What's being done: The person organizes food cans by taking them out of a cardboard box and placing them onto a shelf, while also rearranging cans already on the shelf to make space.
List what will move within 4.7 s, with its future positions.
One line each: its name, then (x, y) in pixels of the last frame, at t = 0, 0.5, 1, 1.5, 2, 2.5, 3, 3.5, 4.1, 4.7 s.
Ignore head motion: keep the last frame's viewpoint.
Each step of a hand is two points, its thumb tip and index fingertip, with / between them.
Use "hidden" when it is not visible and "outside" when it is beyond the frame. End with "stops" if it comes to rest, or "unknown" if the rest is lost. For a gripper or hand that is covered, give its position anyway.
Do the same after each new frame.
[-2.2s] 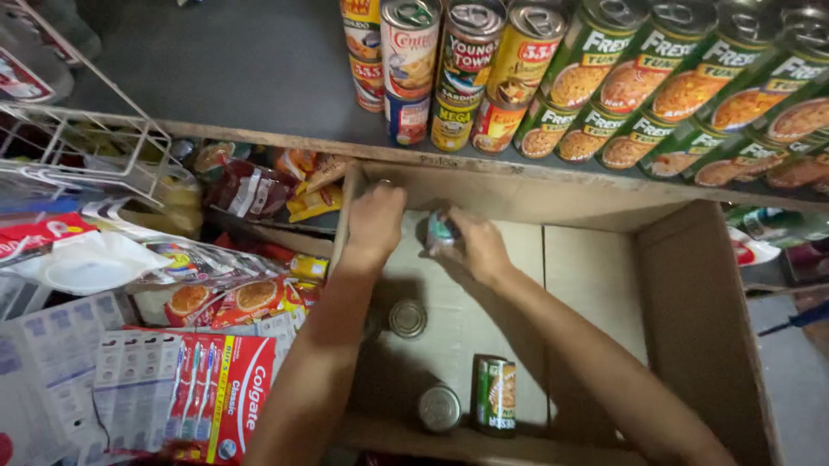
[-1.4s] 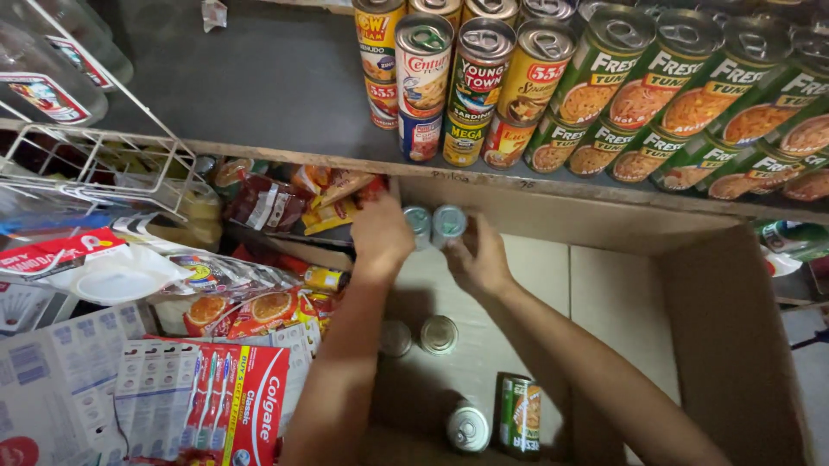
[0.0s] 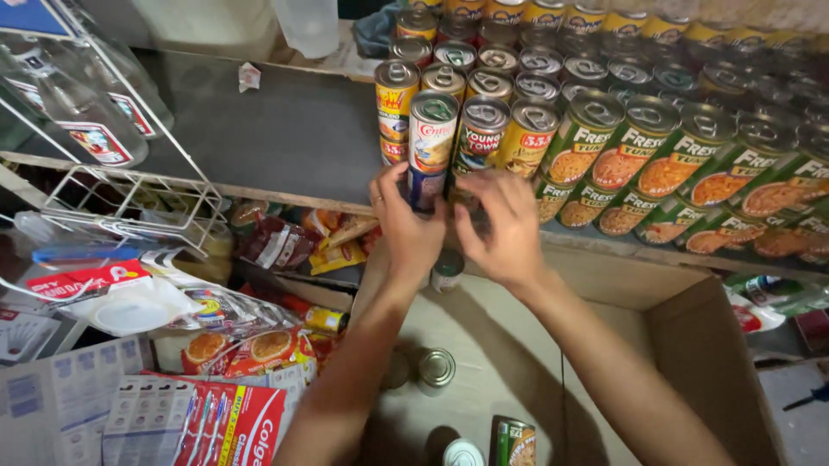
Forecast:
blue and red labeled can: (426, 189) (423, 193) (409, 205) (472, 229) (511, 269) (503, 277) (483, 286) hidden hidden hidden
white Century tuna can: (433, 133) (433, 142) (432, 185) (523, 202) (557, 245) (548, 273) (512, 295) (503, 291) (510, 284) (509, 286)
left hand: (439, 196)/(408, 167) (438, 186)/(410, 160) (436, 199)/(410, 178) (506, 235)/(478, 198) (532, 287)/(517, 239) (506, 292)/(500, 255) (465, 295)/(472, 271) (468, 290)/(476, 286) (493, 302)/(497, 292) (507, 242)/(485, 209)
right hand: (460, 208)/(464, 183) (439, 179)/(442, 130) (421, 210)/(437, 182) (502, 226)/(557, 190) (544, 258)/(592, 222) (539, 292)/(556, 242) (508, 311)/(527, 277) (501, 308)/(512, 288) (506, 308)/(511, 284) (513, 270)/(521, 254)

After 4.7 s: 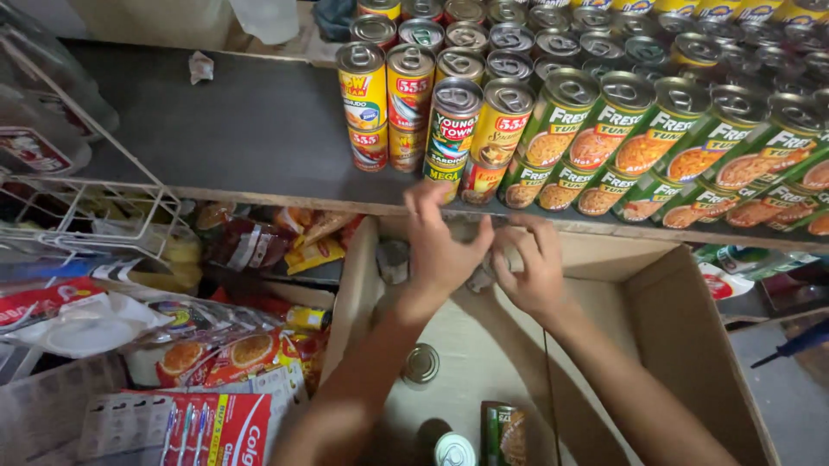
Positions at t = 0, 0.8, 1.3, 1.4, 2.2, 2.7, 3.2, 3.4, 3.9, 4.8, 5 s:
yellow-green Mega sardines can: (443, 173) (443, 171) (443, 169) (444, 175) (437, 181) (519, 221) (539, 272) (541, 281) (530, 280) (525, 275) (520, 279)
dark Young's Town sardines can: (452, 119) (456, 111) (455, 118) (453, 125) (486, 171) (608, 223) (586, 279) (584, 298) (568, 293) (551, 278) (548, 277)
left hand: (489, 221)/(464, 189) (469, 171)/(420, 139) (465, 178)/(421, 140) (463, 179)/(423, 140) (465, 200)/(417, 161) (527, 245)/(501, 191) (541, 299)/(536, 247) (537, 308)/(538, 258) (524, 305)/(523, 264) (504, 286)/(516, 271) (487, 284)/(511, 269)
right hand: (496, 250)/(503, 233) (457, 155)/(469, 96) (470, 150)/(470, 108) (464, 159)/(468, 117) (465, 206)/(505, 178) (585, 242)/(672, 208) (579, 287)/(592, 246) (580, 308)/(577, 268) (568, 308)/(564, 273) (551, 296)/(548, 267) (544, 295)/(544, 267)

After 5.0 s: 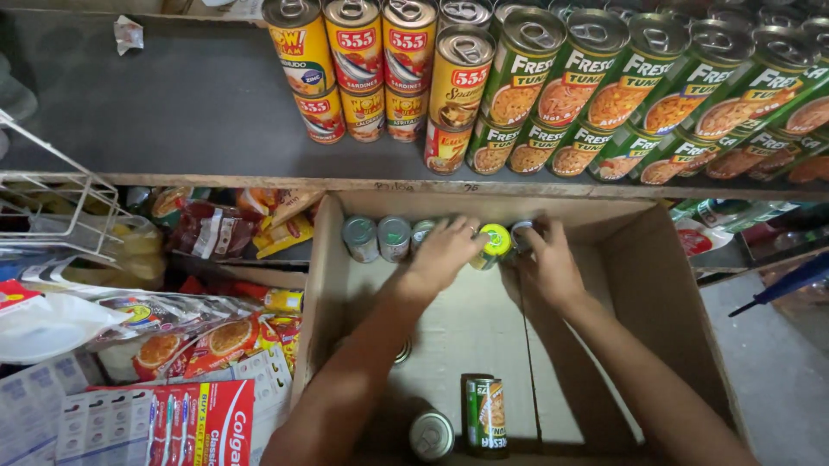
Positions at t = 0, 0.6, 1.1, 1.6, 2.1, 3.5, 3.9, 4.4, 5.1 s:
red and yellow Ligo can: (447, 148) (447, 148) (447, 148) (447, 148) (449, 149) (536, 244) (553, 240) (584, 253) (585, 252)
yellow 555 Spanish sardines can: (459, 80) (459, 80) (459, 80) (459, 80) (460, 83) (584, 207) (651, 198) (636, 221) (593, 260)
left hand: (460, 251)/(484, 234) (454, 240)/(462, 233) (482, 236)/(483, 211) (453, 180)/(420, 133) (460, 166)/(422, 111) (559, 260)/(541, 200) (558, 258)/(541, 216) (580, 273)/(571, 228) (550, 263)/(561, 244)
right hand: (519, 259)/(518, 229) (501, 260)/(520, 225) (499, 252)/(523, 211) (483, 207)/(510, 149) (449, 144)/(471, 62) (557, 238)/(612, 190) (628, 208)/(685, 178) (608, 236)/(661, 193) (587, 272)/(611, 234)

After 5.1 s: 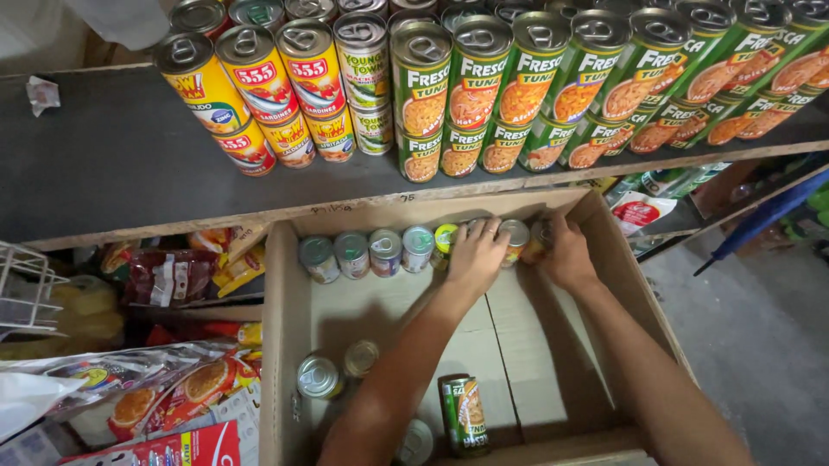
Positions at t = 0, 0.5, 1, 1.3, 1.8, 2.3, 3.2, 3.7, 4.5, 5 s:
green Fresca tuna can: (421, 79) (421, 79) (421, 79) (421, 79) (421, 79) (421, 79) (412, 76) (418, 97) (562, 152) (619, 234)
green Fresca tuna can: (418, 155) (418, 155) (418, 155) (418, 155) (418, 155) (418, 155) (416, 148) (405, 148) (493, 197) (523, 240)
left hand: (497, 252)/(504, 232) (500, 270)/(500, 257) (492, 271)/(494, 254) (492, 271)/(499, 244) (494, 273)/(506, 242) (515, 271)/(524, 251) (429, 161)/(386, 113) (429, 151)/(389, 124) (514, 232)/(495, 171) (532, 269)/(521, 221)
right hand: (535, 255)/(551, 214) (531, 249)/(544, 216) (509, 259)/(535, 216) (505, 255)/(537, 217) (511, 258)/(538, 210) (527, 243)/(547, 211) (433, 141)/(444, 45) (414, 140)/(443, 88) (544, 181)/(619, 90) (612, 247)/(628, 195)

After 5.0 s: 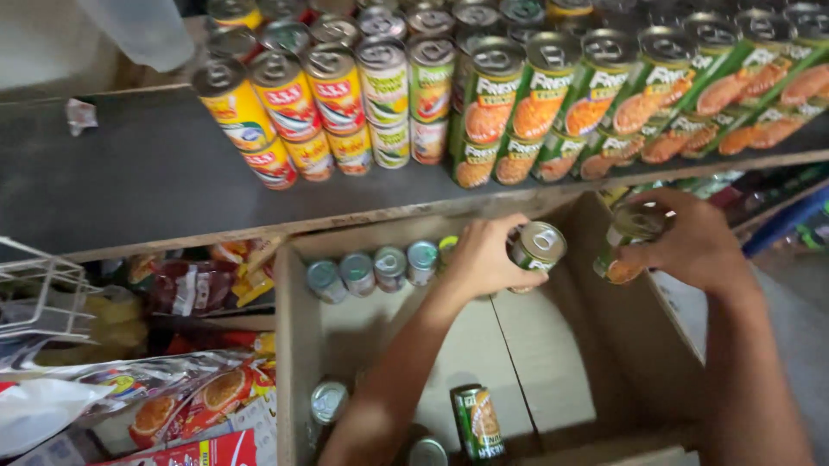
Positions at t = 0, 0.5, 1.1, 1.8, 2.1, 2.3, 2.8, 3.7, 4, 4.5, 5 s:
green Fresca tuna can: (628, 243) (574, 258) (558, 258) (569, 250) (575, 244) stops
green Fresca tuna can: (534, 250) (520, 254) (506, 287) (521, 284) (524, 285) (541, 278) (545, 266) stops
green Fresca tuna can: (490, 91) (490, 91) (490, 91) (490, 91) (490, 91) (490, 91) (490, 91) (490, 91) (483, 91) (485, 105) (547, 159)
green Fresca tuna can: (475, 163) (475, 163) (475, 163) (475, 163) (475, 163) (475, 163) (475, 163) (475, 163) (472, 163) (473, 165) (466, 149)
left hand: (543, 278)/(531, 231) (525, 282)/(518, 238) (508, 308)/(509, 258) (526, 309)/(521, 267) (526, 301)/(510, 262) (530, 299)/(518, 278) (537, 321)/(539, 286) (482, 197)/(451, 153) (495, 207)/(442, 140) (493, 193)/(446, 128) (488, 181)/(461, 145)
right hand: (622, 256)/(636, 205) (582, 275)/(584, 234) (578, 259)/(563, 227) (566, 291)/(547, 238) (533, 306)/(509, 261) (549, 298)/(538, 254) (557, 286)/(545, 243) (501, 196)/(511, 135) (494, 125)/(503, 64) (470, 149)/(501, 116) (545, 181)/(594, 174)

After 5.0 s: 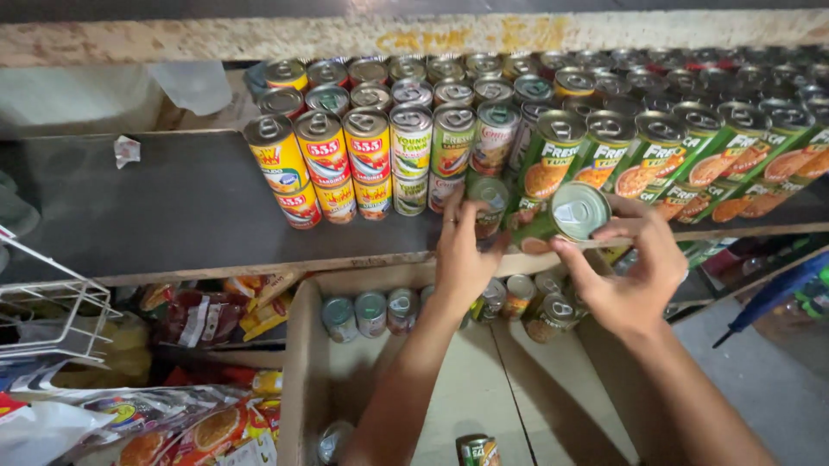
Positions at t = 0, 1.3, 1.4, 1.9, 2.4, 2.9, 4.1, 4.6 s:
green Fresca tuna can: (561, 220) (529, 325) (528, 325) (528, 326) (524, 335) (522, 331) (531, 325) (531, 325)
green Fresca tuna can: (486, 206) (509, 328) (507, 329) (504, 329) stops
green Fresca tuna can: (549, 154) (549, 154) (549, 154) (549, 154) (549, 154) (549, 154) (564, 187) (561, 259)
green Fresca tuna can: (525, 211) (525, 211) (525, 211) (525, 211) (525, 211) (525, 211) (525, 221) (491, 262)
left hand: (506, 236)/(483, 203) (508, 339)/(514, 313) (505, 339)/(509, 314) (504, 344)/(507, 309) (502, 344)/(503, 307) (520, 281)/(512, 260) (550, 228)/(525, 185) (513, 286)/(494, 236)
right hand: (560, 239)/(604, 236) (539, 345)/(551, 332) (542, 345)/(549, 330) (531, 347)/(542, 330) (514, 348)/(512, 329) (510, 351)/(510, 326) (547, 214)/(569, 186) (538, 271)/(615, 247)

